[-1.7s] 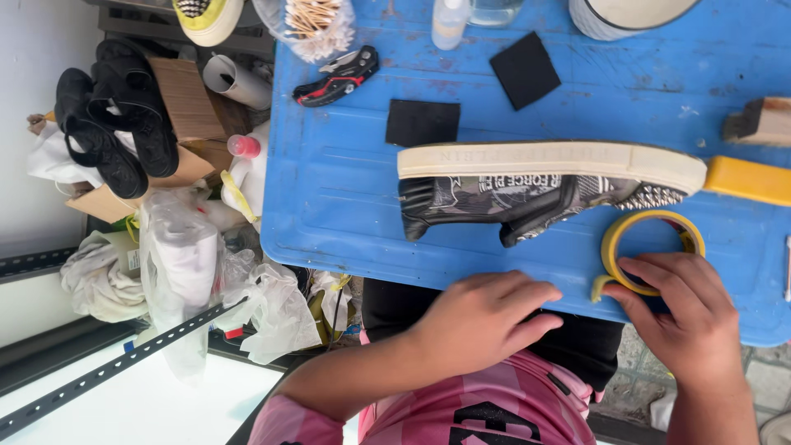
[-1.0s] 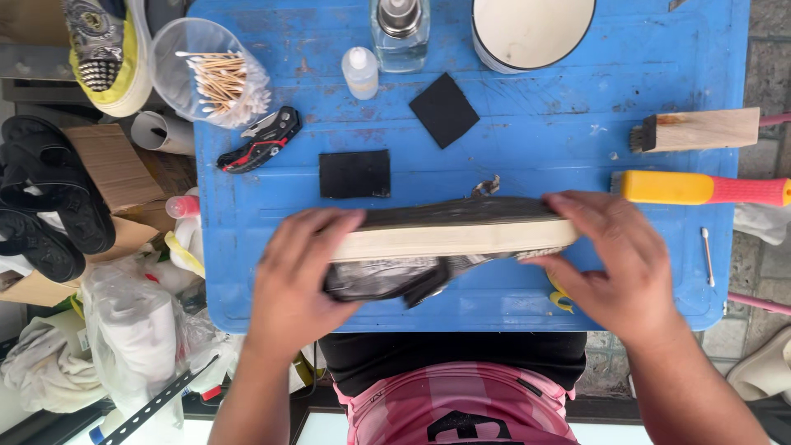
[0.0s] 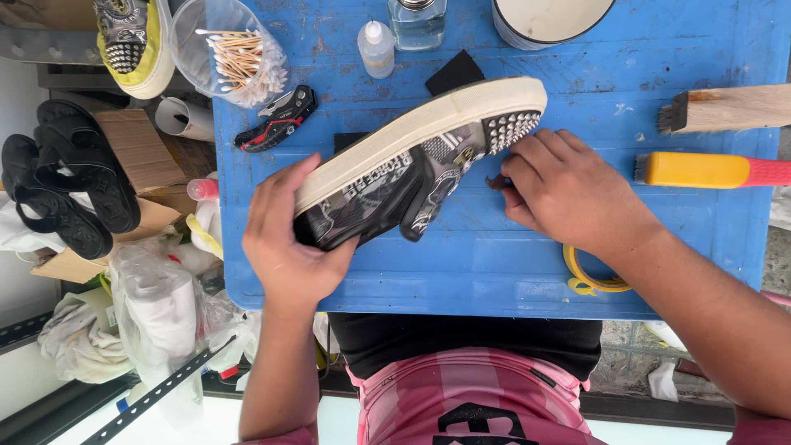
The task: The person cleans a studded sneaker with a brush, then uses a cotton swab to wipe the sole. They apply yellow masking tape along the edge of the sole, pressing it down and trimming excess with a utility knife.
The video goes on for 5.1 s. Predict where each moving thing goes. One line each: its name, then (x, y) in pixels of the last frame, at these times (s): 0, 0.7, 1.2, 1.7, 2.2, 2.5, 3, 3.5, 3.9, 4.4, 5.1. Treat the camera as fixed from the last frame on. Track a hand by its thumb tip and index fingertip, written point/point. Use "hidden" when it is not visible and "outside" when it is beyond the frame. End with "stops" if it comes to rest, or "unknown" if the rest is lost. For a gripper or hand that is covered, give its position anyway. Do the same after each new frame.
black patterned studded sneaker with cream sole: (414, 161) (470, 183) (456, 177) stops
yellow masking tape roll: (602, 262) (602, 262) (602, 262) (601, 211) (584, 207) (581, 208) (580, 208) (578, 206) (573, 187) (573, 187) (592, 230)
small metal blade: (498, 182) (705, 258) (631, 245) (592, 247) (574, 250) (572, 253) (567, 253) (561, 250) (603, 248) (659, 245) hidden
small scrap of yellow tape: hidden hidden hidden hidden hidden hidden hidden hidden (550, 257) (496, 268) hidden
left hand: (354, 222)/(314, 161) (426, 258)/(395, 165) (608, 286)/(566, 259) (556, 254)/(556, 244) (555, 256)/(549, 252) (551, 256)/(543, 255) (550, 260)/(540, 255) (547, 261)/(538, 257) (546, 266)/(535, 261) (489, 278)/(469, 271) (568, 269)/(571, 238)
right hand: (509, 194)/(512, 174) (755, 249)/(697, 243) (628, 254)/(635, 232) (588, 255)/(603, 242) (573, 257)/(585, 253) (572, 262)/(580, 256) (570, 264)/(579, 258) (565, 258)/(573, 255) (579, 267)/(588, 258) (645, 245)/(651, 223) (568, 277)/(594, 245)

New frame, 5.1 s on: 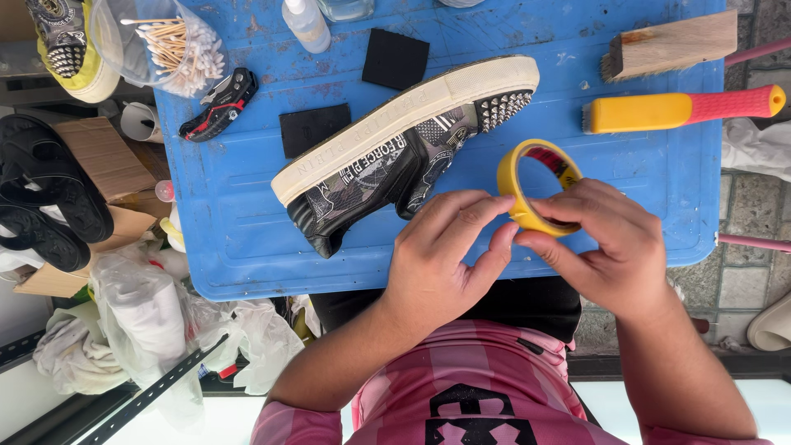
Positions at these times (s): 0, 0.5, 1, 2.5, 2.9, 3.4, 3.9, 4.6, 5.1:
yellow masking tape roll: (541, 187) (562, 188) (564, 194) (573, 189) (550, 195) (538, 181) (538, 181) (530, 181) (519, 180)
small metal blade: hidden hidden hidden hidden hidden hidden (605, 202) (505, 218) (494, 220)
left hand: (512, 230)/(507, 197) (511, 233)/(506, 219) (507, 241)/(499, 232) (517, 239)/(503, 215) (516, 224)/(509, 208) (507, 236)/(495, 229) (507, 224)/(488, 214) (489, 226)/(484, 220) (487, 226)/(482, 223)
right hand: (521, 239)/(541, 203) (519, 237)/(536, 211) (526, 240)/(527, 215) (523, 245)/(546, 207) (540, 246)/(539, 213) (571, 227)/(581, 202) (611, 218)/(631, 202) (515, 234)/(521, 222) (508, 238)/(507, 224)

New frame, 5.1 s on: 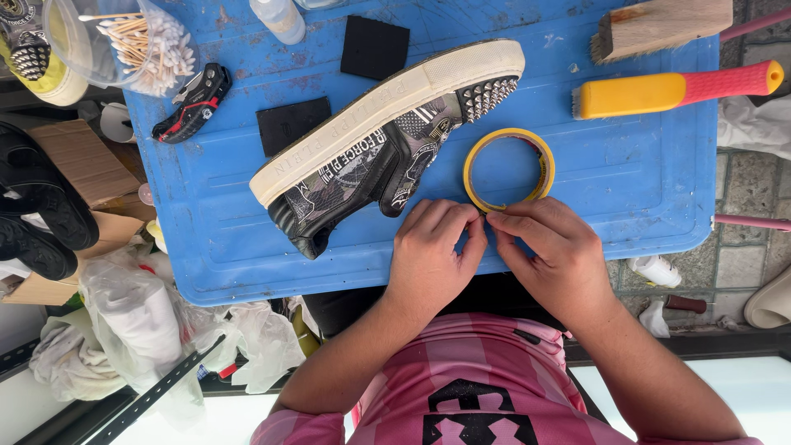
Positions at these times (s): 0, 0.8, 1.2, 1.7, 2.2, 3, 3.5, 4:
yellow masking tape roll: (508, 172) (499, 175) (495, 171) (499, 168) (528, 159) (551, 173) (542, 155) (521, 108)
small metal blade: (483, 215) (539, 195) (568, 184) (590, 177) stops
left hand: (477, 221)/(472, 218) (477, 224)/(470, 223) (476, 224)/(465, 219) (477, 224)/(469, 220) (447, 246)/(441, 235) (511, 211)/(501, 203) (499, 216)/(489, 212) (418, 160)/(401, 152)
right hand: (498, 232)/(497, 218) (500, 235)/(498, 224) (572, 194)/(579, 184) (496, 218)/(500, 199) (523, 208)/(537, 191) (514, 226)/(534, 198) (510, 210)/(531, 178) (499, 185)/(510, 148)

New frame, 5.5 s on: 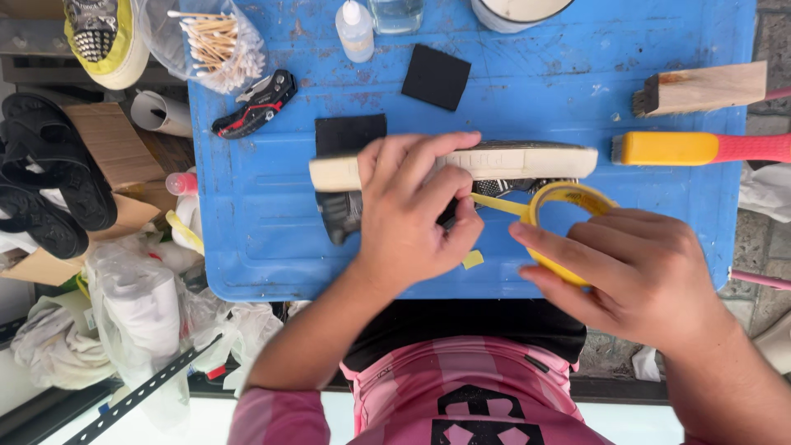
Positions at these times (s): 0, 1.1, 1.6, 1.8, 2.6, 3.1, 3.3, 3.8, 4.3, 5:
black patterned studded sneaker with cream sole: (447, 179) (458, 196) (456, 197) (455, 196) (457, 184) (457, 184) (457, 184) (457, 185) stops
yellow masking tape roll: (573, 232) (588, 240) (592, 240) (600, 248) (580, 267) (590, 236) (586, 234) (591, 238) (584, 242) (584, 244)
left hand: (467, 204)/(460, 196) (487, 214)/(476, 219) (481, 213)/(471, 224) (473, 213)/(462, 223) (514, 272)/(524, 258) (485, 211)/(482, 193) (484, 201)/(474, 194) (479, 203)/(466, 198) (482, 204)/(468, 207) (482, 205)/(469, 211)
right hand: (530, 266)/(521, 228) (527, 265)/(508, 218) (526, 263)/(519, 218) (541, 270)/(554, 245) (557, 316)/(607, 288) (547, 293)/(592, 262) (540, 295)/(586, 255) (601, 311)/(629, 255) (565, 307)/(618, 264) (567, 289)/(615, 264)

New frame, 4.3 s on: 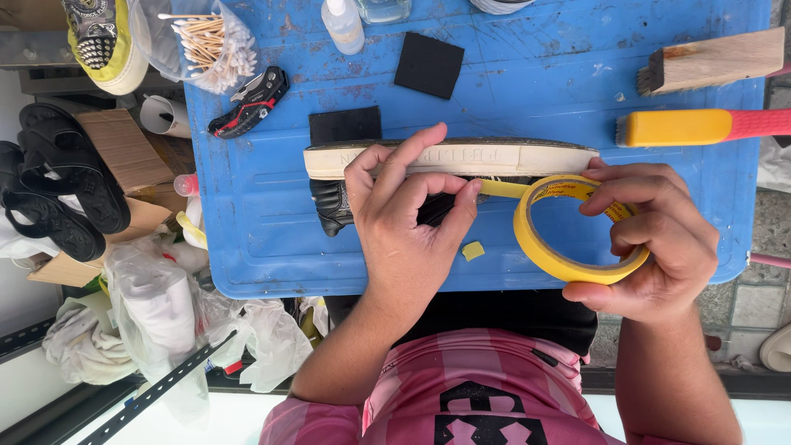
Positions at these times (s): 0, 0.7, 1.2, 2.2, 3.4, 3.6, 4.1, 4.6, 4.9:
yellow masking tape roll: (581, 229) (582, 230) (578, 231) (582, 230) (551, 241) (548, 240) (548, 245) (573, 240) (568, 243)
left hand: (474, 191)/(459, 194) (474, 192)/(461, 198) (476, 190)/(457, 202) (469, 186)/(446, 189) (501, 188)/(460, 145) (502, 183)/(471, 143) (503, 182)/(470, 143) (507, 187)/(472, 145) (515, 186)/(470, 145)
right hand: (560, 297)/(619, 251) (563, 279)/(615, 251) (553, 278)/(603, 250) (552, 277)/(609, 250) (493, 277)/(570, 272) (492, 284)/(566, 278) (515, 302)/(552, 278) (529, 277)/(573, 263) (519, 283)/(563, 267)

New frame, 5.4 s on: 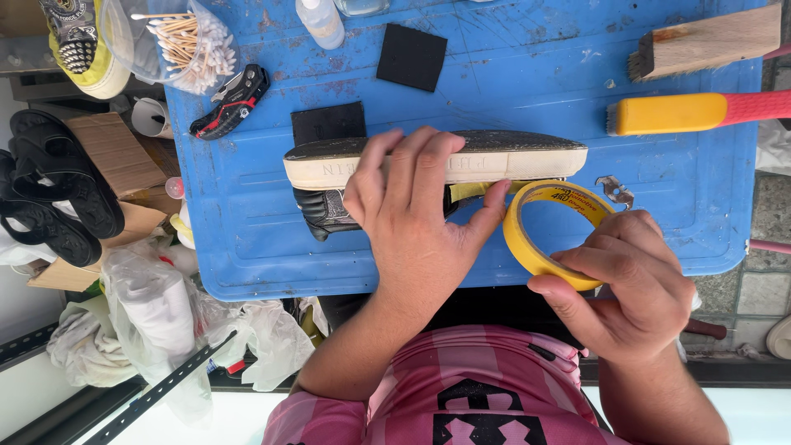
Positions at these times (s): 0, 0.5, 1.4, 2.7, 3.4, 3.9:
yellow masking tape roll: (562, 234) (565, 230) (565, 233) (565, 232) (633, 207) (638, 209)
left hand: (504, 182)/(458, 141) (505, 180)/(478, 131) (447, 184)/(468, 128) (515, 175)/(507, 129) stops
right hand: (523, 281)/(566, 256) (546, 294)/(582, 258) (540, 296)/(580, 261) (549, 278)/(576, 257) (601, 245)/(568, 204) (584, 233)/(558, 187)

